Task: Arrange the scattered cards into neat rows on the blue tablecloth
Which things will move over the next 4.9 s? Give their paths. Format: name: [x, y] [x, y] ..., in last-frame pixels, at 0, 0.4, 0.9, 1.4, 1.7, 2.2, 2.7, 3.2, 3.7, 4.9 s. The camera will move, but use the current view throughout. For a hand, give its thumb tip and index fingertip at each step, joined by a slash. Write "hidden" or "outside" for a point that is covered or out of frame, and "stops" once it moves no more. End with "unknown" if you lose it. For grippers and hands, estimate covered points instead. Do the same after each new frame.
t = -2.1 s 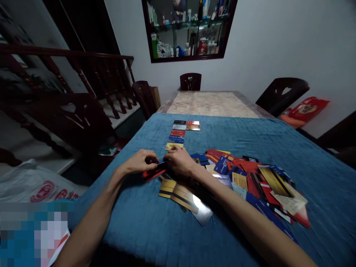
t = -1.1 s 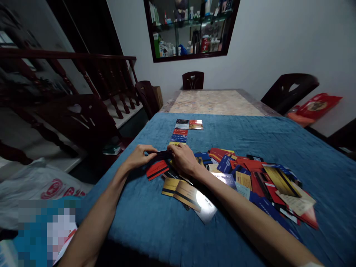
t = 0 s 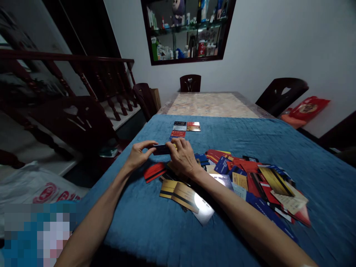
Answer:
dark blue card: [161, 150] [168, 139] [176, 134] [176, 135] [176, 137] stops
left hand: [156, 148]/[157, 145] [161, 141]/[163, 135] [169, 139]/[173, 129] [171, 140]/[175, 134] [171, 141]/[174, 137] [171, 142]/[174, 140] [171, 142]/[174, 140] [169, 139]/[172, 138] [161, 152]/[163, 152] [156, 173]/[152, 171]
right hand: [172, 150]/[165, 144] [177, 142]/[173, 134] [183, 141]/[181, 131] [182, 142]/[181, 135] [181, 143]/[181, 137] [181, 144]/[182, 140] [181, 143]/[182, 140] [182, 142]/[182, 138] [173, 150]/[171, 148] [159, 168]/[161, 168]

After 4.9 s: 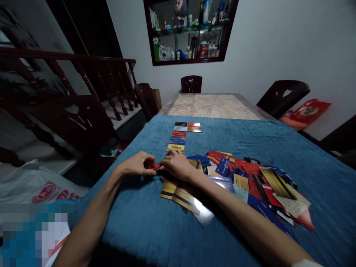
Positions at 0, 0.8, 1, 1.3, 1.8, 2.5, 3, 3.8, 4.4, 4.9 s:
red card with black stripe: [155, 168] [159, 162] [159, 161] [159, 160] [158, 159] [159, 158] [163, 150] [187, 132] [196, 119] [195, 121]
left hand: [156, 173]/[153, 171] [154, 160]/[154, 163] [153, 160]/[154, 162] [153, 158]/[155, 161] [152, 160]/[157, 157] [153, 156]/[158, 154] [156, 151]/[158, 142] [177, 138]/[181, 129] [189, 123]/[191, 120] [188, 124]/[191, 123]
right hand: [159, 169]/[161, 168] [169, 158]/[164, 158] [169, 159]/[164, 157] [168, 159]/[162, 155] [169, 160]/[162, 152] [168, 159]/[163, 150] [172, 151]/[168, 144] [193, 140]/[190, 128] [203, 124]/[199, 120] [201, 124]/[198, 123]

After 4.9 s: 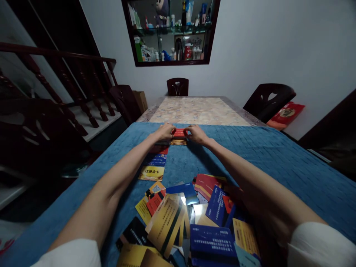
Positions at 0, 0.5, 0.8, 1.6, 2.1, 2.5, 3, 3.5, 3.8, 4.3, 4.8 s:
blue card with white text: [214, 245] [214, 245] [214, 245] [214, 245] [214, 245] [214, 245] [214, 245] [214, 247] [215, 247] [217, 236] [210, 223]
left hand: [172, 136]/[175, 133] [172, 137]/[175, 136] [171, 137]/[175, 137] [172, 137]/[176, 137] [176, 148]/[182, 146] [186, 170]/[194, 167] [201, 226]/[205, 217] outside/[211, 236] outside/[211, 241] [200, 234]/[204, 236] [190, 221]/[207, 210]
right hand: [187, 135]/[184, 133] [188, 136]/[184, 136] [188, 137]/[183, 136] [190, 136]/[184, 132] [196, 141]/[189, 139] [204, 157]/[200, 157] [220, 212]/[211, 205] outside/[214, 238] outside/[214, 237] [231, 237]/[219, 228] [232, 225]/[214, 213]

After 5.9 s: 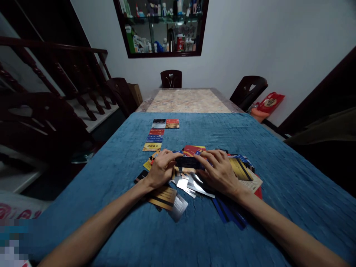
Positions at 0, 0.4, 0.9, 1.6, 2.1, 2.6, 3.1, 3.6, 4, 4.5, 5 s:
blue card with white text: [187, 162] [187, 159] [173, 148] [152, 135] [151, 138] stops
left hand: [172, 161]/[184, 155] [173, 160]/[181, 153] [163, 153]/[170, 138] [147, 141]/[152, 132] [148, 143]/[153, 136] [148, 143]/[153, 138] [148, 142]/[152, 140] [147, 139]/[149, 135] [156, 147]/[157, 145] [167, 173]/[164, 172] [168, 178]/[167, 171]
right hand: [198, 166]/[191, 154] [198, 163]/[192, 152] [185, 152]/[179, 139] [162, 141]/[160, 131] [160, 143]/[159, 136] [160, 143]/[160, 138] [161, 143]/[160, 138] [164, 144]/[160, 141] [167, 164]/[161, 159] [172, 173]/[164, 165] [176, 173]/[170, 164]

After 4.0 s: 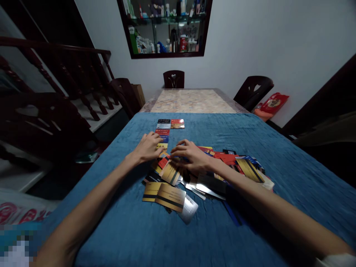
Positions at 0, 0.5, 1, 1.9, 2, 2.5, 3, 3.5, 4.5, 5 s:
gold card with black stripe: [170, 173] [170, 173] [176, 169] [177, 171] [177, 171] [175, 162] [174, 162] [174, 160] [177, 154] [182, 141]
left hand: [163, 147]/[163, 145] [175, 174]/[172, 172] [176, 179]/[175, 171] [173, 179]/[172, 177] [173, 177]/[172, 177] [168, 163]/[171, 168] [166, 162]/[173, 157] [164, 163]/[169, 156] [167, 160]/[172, 147] [171, 148]/[176, 137]
right hand: [175, 164]/[169, 159] [180, 173]/[172, 165] [184, 174]/[177, 164] [184, 175]/[180, 168] [185, 173]/[180, 168] [184, 162]/[178, 161] [183, 161]/[176, 156] [184, 161]/[176, 154] [186, 157]/[181, 147] [190, 148]/[185, 137]

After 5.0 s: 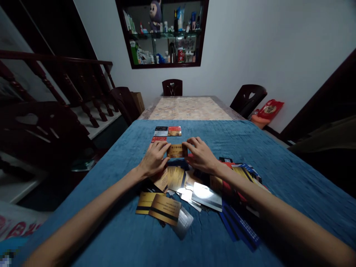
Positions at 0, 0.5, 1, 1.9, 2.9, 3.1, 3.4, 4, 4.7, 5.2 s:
gold card with black stripe: [177, 151] [175, 136] [175, 131] [174, 131] [178, 133] stops
pale blue card with black stripe: [207, 197] [207, 197] [207, 197] [207, 197] [207, 197] [207, 197] [207, 197] [207, 197] [205, 194] [202, 183]
left hand: [167, 157]/[172, 145] [168, 143]/[172, 136] [170, 136]/[171, 134] [169, 136]/[171, 135] [172, 138]/[175, 135] [176, 143]/[180, 138] [187, 159]/[192, 154] [201, 204]/[206, 190] [199, 200]/[202, 194] [191, 184]/[200, 181]
right hand: [186, 157]/[181, 145] [182, 143]/[179, 134] [182, 137]/[181, 133] [179, 136]/[179, 134] [188, 137]/[185, 133] [192, 140]/[188, 136] [200, 151]/[196, 147] [211, 199]/[207, 189] [215, 211]/[207, 193] [214, 187]/[205, 182]

